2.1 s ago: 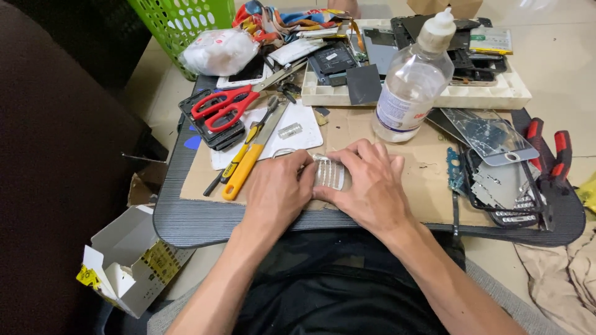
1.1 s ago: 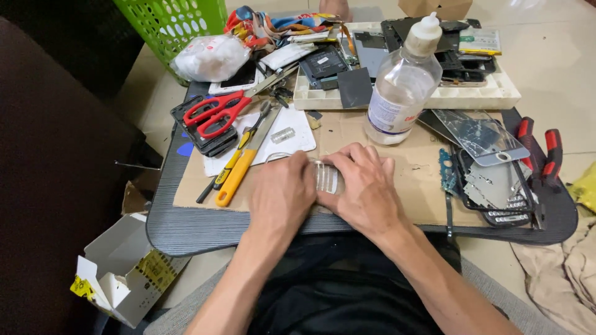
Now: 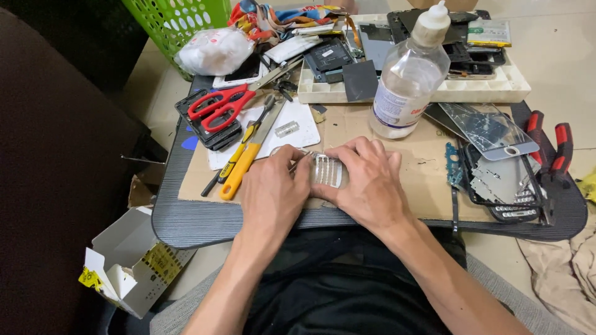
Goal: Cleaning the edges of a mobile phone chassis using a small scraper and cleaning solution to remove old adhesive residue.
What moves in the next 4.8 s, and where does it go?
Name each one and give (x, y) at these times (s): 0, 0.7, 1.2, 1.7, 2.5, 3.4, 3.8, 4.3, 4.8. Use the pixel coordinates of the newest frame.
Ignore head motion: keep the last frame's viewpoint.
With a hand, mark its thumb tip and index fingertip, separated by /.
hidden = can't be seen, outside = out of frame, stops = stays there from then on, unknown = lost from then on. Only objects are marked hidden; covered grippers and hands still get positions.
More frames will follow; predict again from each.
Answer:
silver phone chassis frame: (320, 169) (325, 171) (327, 171) (324, 171) (329, 171) (325, 171) (315, 169) (305, 166) (302, 178)
metal tweezers: (297, 162) hidden hidden hidden hidden hidden (289, 153) (279, 154) (282, 162)
left hand: (307, 158)/(301, 161) (314, 162)/(309, 167) (311, 162)/(309, 168) (314, 161)/(309, 166) (318, 163)/(313, 169) (317, 162)/(310, 167) (302, 150)/(298, 154) (292, 145)/(287, 148) (300, 152)/(297, 133)
right hand: (310, 188)/(329, 157) (314, 186)/(330, 158) (316, 187)/(328, 158) (315, 186)/(329, 158) (313, 184)/(328, 158) (314, 187)/(329, 157) (312, 186)/(323, 151) (311, 151)/(318, 147) (305, 142)/(306, 132)

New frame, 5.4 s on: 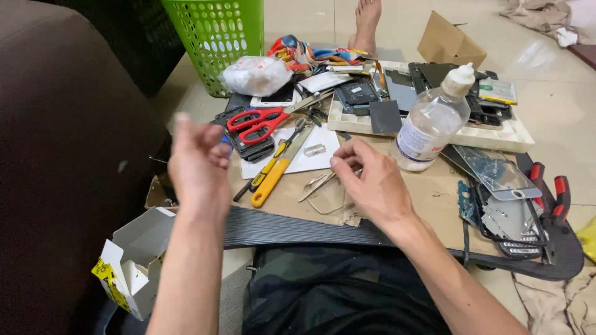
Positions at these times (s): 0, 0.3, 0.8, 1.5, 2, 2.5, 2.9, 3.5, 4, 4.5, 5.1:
silver phone chassis frame: (331, 191) (334, 191) (338, 187) (382, 187) stops
plastic pack of cotton wool: (256, 75) (256, 75) (259, 73) (321, 117) (325, 124) (310, 116) (310, 119) (305, 103) (304, 108) (268, 93) (281, 79)
left hand: (180, 115)/(208, 129) (275, 133)/(275, 133) (273, 98)/(270, 91) (345, 163)/(345, 131) (337, 129)/(342, 154) (349, 113)/(344, 140) (352, 120)/(344, 140) (343, 120)/(322, 123) (332, 105)/(333, 131) (287, 88)/(291, 108) (302, 69)/(312, 91)
right hand: (334, 161)/(333, 158) (340, 168)/(333, 167) (333, 163)/(331, 178) (350, 118)/(332, 136) (359, 135)/(349, 144) (341, 142)/(331, 166) (346, 144)/(331, 157) (339, 148)/(325, 154) (361, 146)/(353, 164) (378, 152)/(377, 135) (383, 147)/(380, 166)

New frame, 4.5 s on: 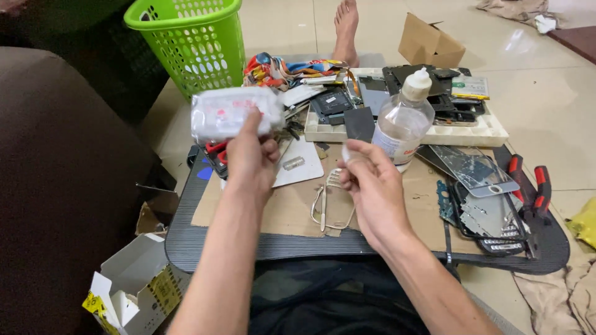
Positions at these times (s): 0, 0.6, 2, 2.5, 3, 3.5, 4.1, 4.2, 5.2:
metal tweezers: (324, 207) (324, 207) (307, 191) (310, 178) (317, 186) (316, 189) (310, 188) stops
plastic pack of cotton wool: (237, 114) (252, 98) (251, 103) stops
small cotton wad: (346, 153) hidden hidden (356, 171) (348, 178) (344, 179) (336, 178) (336, 178) (336, 172)
clear plastic bottle with white nozzle: (403, 125) (403, 125) (403, 125) (403, 125) (403, 125) (403, 125) (403, 125) (403, 125) (409, 146)
left hand: (255, 107)/(263, 126) (271, 87)/(284, 106) (314, 188)/(311, 187) (322, 173)/(329, 165) (335, 185)/(335, 177) (337, 186)/(338, 182) (331, 179)/(331, 188) (331, 178)/(331, 187) (326, 175)/(327, 186)
right hand: (349, 162)/(348, 145) (353, 157)/(353, 176) (374, 173)/(364, 174) (357, 176)/(352, 162) (350, 183)/(351, 174) (347, 186)/(349, 176) (391, 147)/(454, 120) (384, 140)/(454, 105) (394, 174)/(395, 125)

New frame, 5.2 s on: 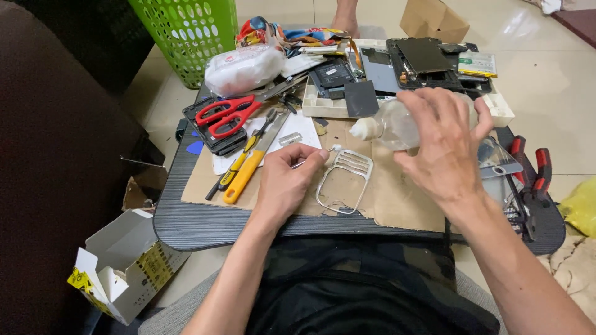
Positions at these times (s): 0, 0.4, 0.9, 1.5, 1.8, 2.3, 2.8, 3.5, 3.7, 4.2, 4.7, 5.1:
small cotton wad: (336, 148) (337, 149) (338, 150) (338, 151) (339, 151) (338, 151) (336, 153) (334, 154) (330, 160) hidden hidden hidden
clear plastic bottle with white nozzle: (414, 121) (409, 127) (409, 127) (408, 127) (408, 126) (408, 126) (436, 87) (409, 101) stops
left hand: (325, 151)/(326, 163) (326, 152)/(327, 164) (328, 154)/(327, 166) (328, 154)/(328, 167) (328, 155)/(327, 167) (328, 155)/(327, 167) (329, 155)/(327, 169) (329, 155)/(329, 167) (326, 163)/(323, 167) (331, 163)/(323, 172) stops
right hand: (396, 151)/(401, 98) (392, 162)/(393, 107) (401, 159)/(390, 109) (398, 160)/(390, 108) (401, 159)/(389, 110) (401, 159)/(390, 108) (407, 102)/(467, 60) (387, 119)/(441, 81) (382, 156)/(385, 153) (340, 170)/(350, 151) (347, 162)/(349, 146) (344, 164)/(344, 152)

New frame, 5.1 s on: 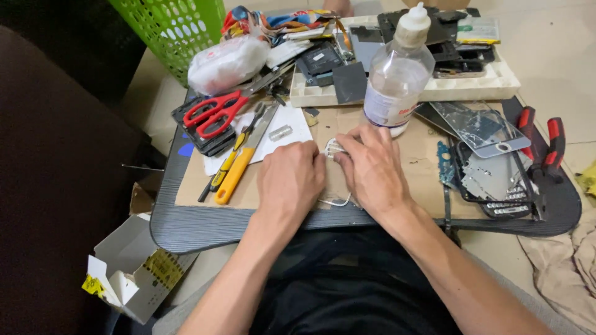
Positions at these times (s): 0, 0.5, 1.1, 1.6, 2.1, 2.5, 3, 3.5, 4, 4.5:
left hand: (318, 157)/(314, 166) (320, 155)/(314, 165) (320, 156)/(314, 164) (294, 154)/(290, 159) (315, 157)/(312, 163) (325, 158)/(321, 165) (326, 153)/(320, 161) (327, 157)/(320, 166) (327, 160)/(326, 163) (326, 156)/(320, 162)
right hand: (335, 154)/(336, 141) (335, 156)/(337, 145) (335, 155)/(337, 143) (337, 154)/(343, 141) (347, 167)/(354, 175) (344, 167)/(341, 167) stops

